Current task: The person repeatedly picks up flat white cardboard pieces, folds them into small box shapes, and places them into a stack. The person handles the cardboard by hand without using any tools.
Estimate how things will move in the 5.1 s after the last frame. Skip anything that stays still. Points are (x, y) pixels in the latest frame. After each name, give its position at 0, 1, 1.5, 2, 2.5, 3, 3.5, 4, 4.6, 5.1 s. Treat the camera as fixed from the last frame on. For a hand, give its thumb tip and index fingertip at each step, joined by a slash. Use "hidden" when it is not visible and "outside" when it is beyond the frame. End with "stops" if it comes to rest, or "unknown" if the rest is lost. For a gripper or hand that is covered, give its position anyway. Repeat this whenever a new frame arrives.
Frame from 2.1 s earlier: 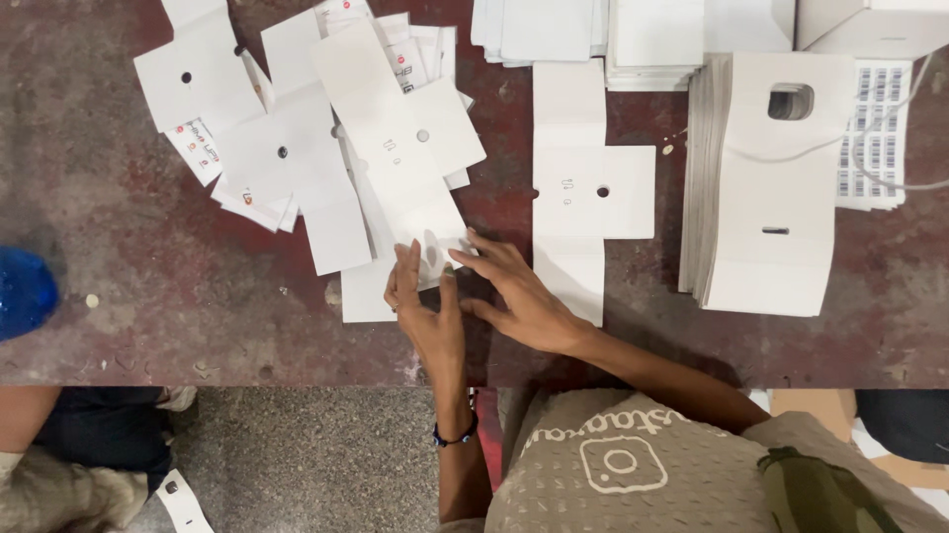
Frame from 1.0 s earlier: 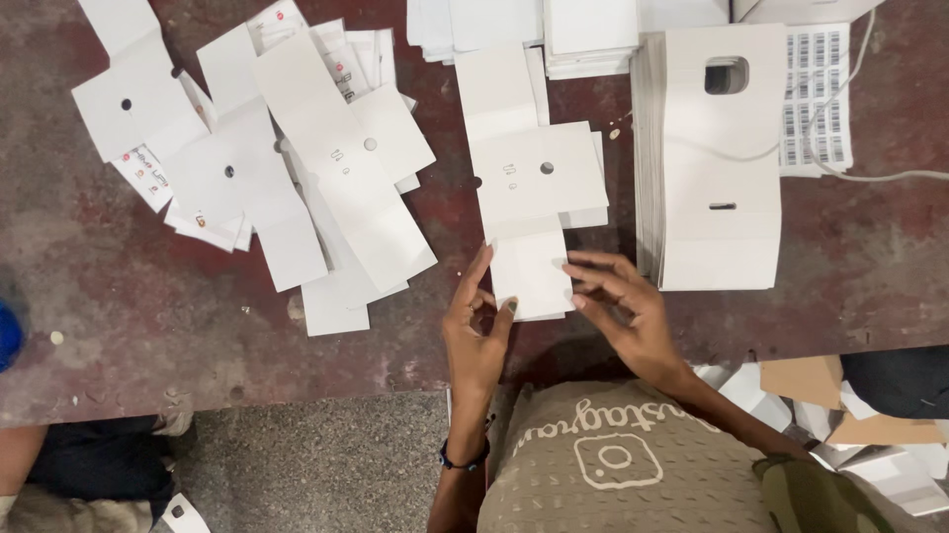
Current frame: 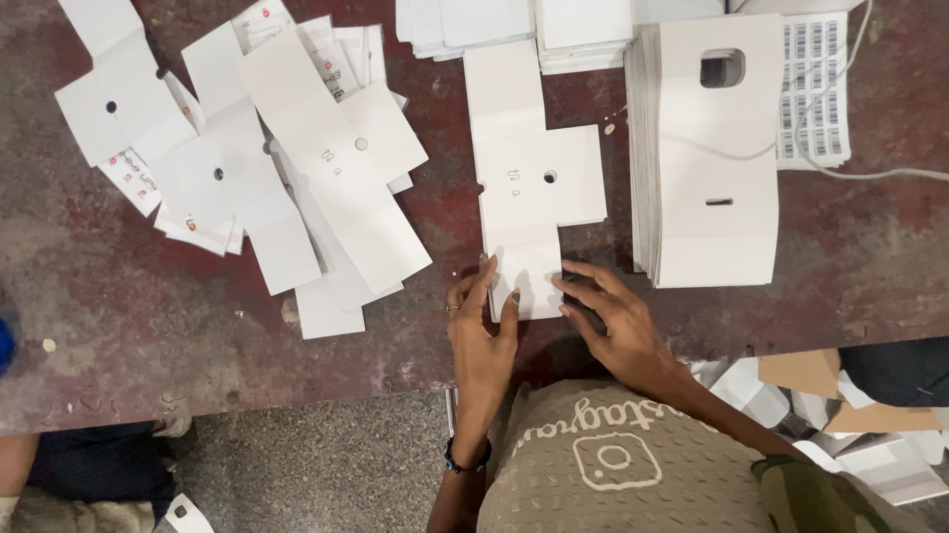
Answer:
white T-shaped cardboard piece: (526, 179) (498, 190) (498, 190) (498, 190) hidden hidden hidden hidden hidden hidden
white T-shaped cardboard piece: (340, 154) (337, 156) (352, 155) (486, 149) (525, 179) (529, 180) (515, 179) (515, 179) (515, 179) hidden
white T-shaped cardboard piece: hidden hidden hidden (326, 169) (326, 169) (326, 169) (326, 169) (322, 162) (347, 158) (506, 165)
left hand: (512, 300)/(494, 259) (396, 275)/(360, 246) (402, 285)/(366, 254) (466, 277)/(446, 249) (478, 284)/(477, 251) (490, 289)/(489, 258) (383, 270)/(349, 247) (373, 271)/(339, 248) (391, 290)/(351, 257) (491, 283)/(475, 246)
right hand: (567, 313)/(555, 282) (432, 301)/(411, 260) (449, 282)/(429, 244) (543, 293)/(530, 265) (574, 298)/(561, 281) (582, 295)/(566, 277) (475, 281)/(455, 251) (405, 285)/(386, 239) (441, 265)/(424, 233) (552, 290)/(548, 259)

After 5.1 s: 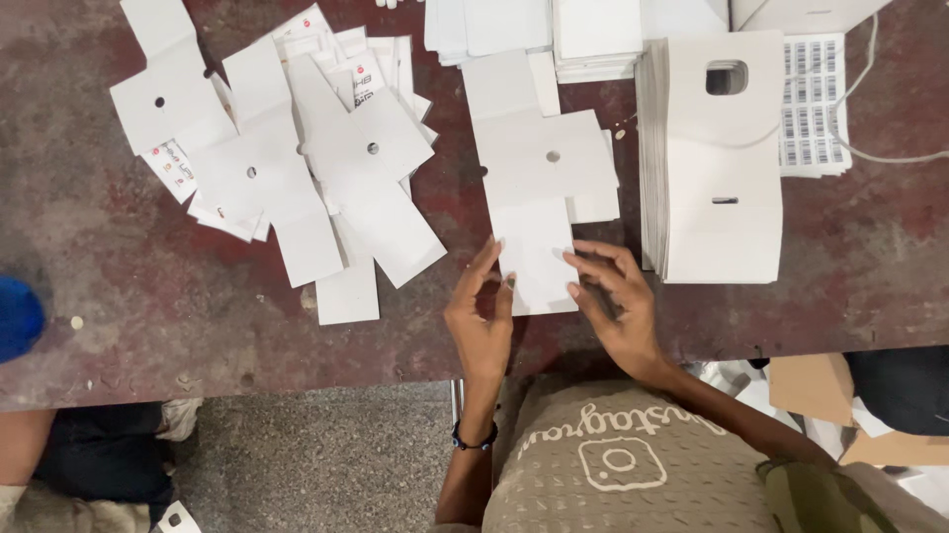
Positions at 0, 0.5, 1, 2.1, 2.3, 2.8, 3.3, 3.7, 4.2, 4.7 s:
white T-shaped cardboard piece: (529, 166) (544, 181) (543, 182) (539, 184) (539, 184) hidden hidden hidden hidden hidden
white T-shaped cardboard piece: (353, 163) (353, 163) (353, 163) (401, 137) (481, 140) (545, 173) (547, 184) (539, 185) stops
left hand: (510, 282)/(495, 244) (503, 288)/(504, 255) (499, 281)/(492, 248) (437, 280)/(405, 242) (475, 273)/(455, 238) (496, 282)/(496, 246) (503, 275)/(489, 241) (466, 271)/(448, 239) (354, 241)/(287, 232) (290, 276)/(279, 255)
right hand: (570, 290)/(567, 260) (573, 313)/(564, 281) (572, 299)/(564, 268) (479, 262)/(460, 223) (527, 273)/(515, 236) (578, 310)/(571, 277) (579, 305)/(579, 258) (569, 284)/(567, 246) (449, 283)/(430, 253) (453, 275)/(439, 239)

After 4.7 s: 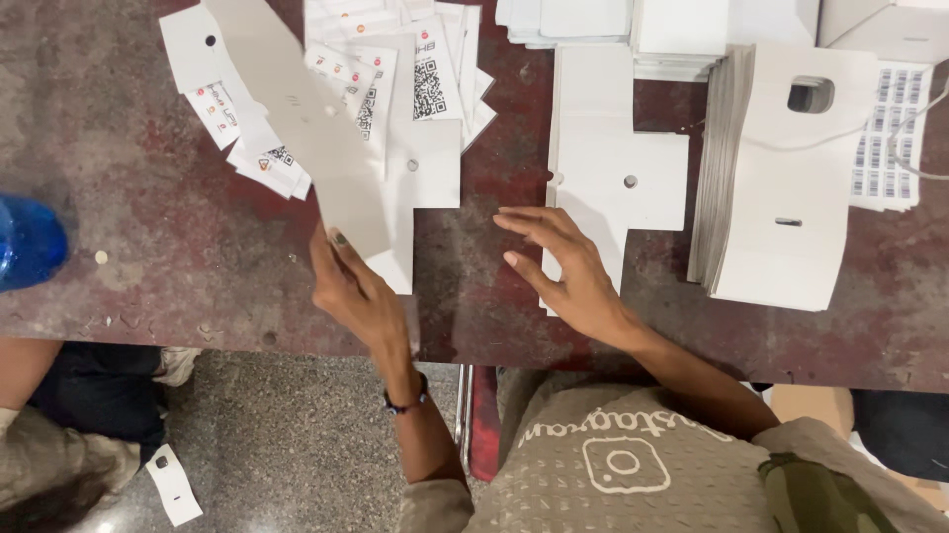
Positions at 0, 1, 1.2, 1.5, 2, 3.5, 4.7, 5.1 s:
white T-shaped cardboard piece: (314, 118) (607, 172) (611, 170) (613, 175) (612, 176) (602, 172) (591, 162) (591, 162)
left hand: (337, 238)/(328, 215) (570, 285)/(547, 253) (567, 245)/(540, 206) (595, 239)/(568, 188) (593, 244)/(570, 194) (581, 246)/(568, 202) (383, 235)/(353, 219) (390, 235)/(367, 226)
right hand: (508, 260)/(499, 221) (642, 265)/(630, 243) (650, 272)/(653, 235) (630, 283)/(638, 242) (618, 279)/(636, 228) (619, 279)/(627, 235) (424, 280)/(420, 221) (433, 263)/(428, 212)

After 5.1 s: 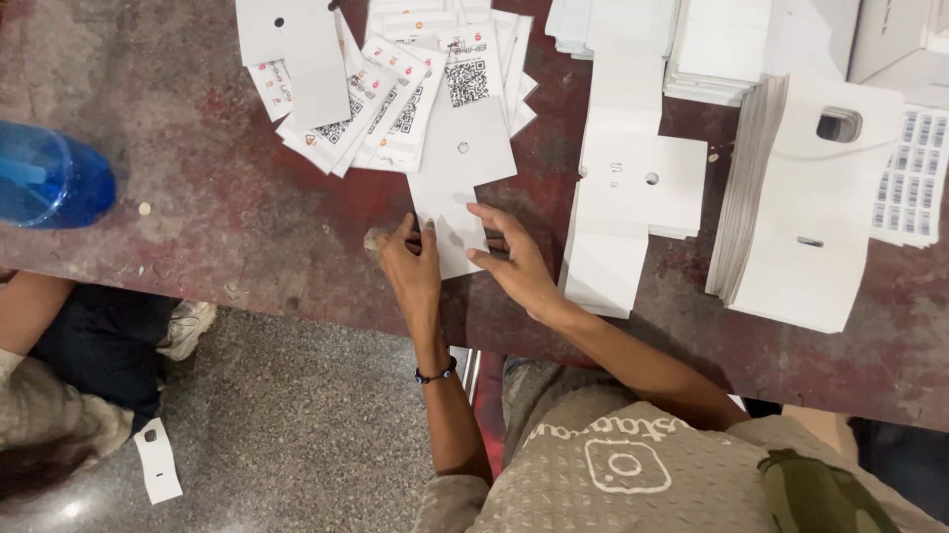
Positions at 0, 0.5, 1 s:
white T-shaped cardboard piece: (442, 152) (498, 130) (642, 161)
left hand: (427, 226)/(406, 216) (482, 231)/(474, 209) (580, 240)/(577, 206)
right hand: (468, 255)/(469, 207) (543, 239)/(540, 194) (630, 286)/(643, 243)

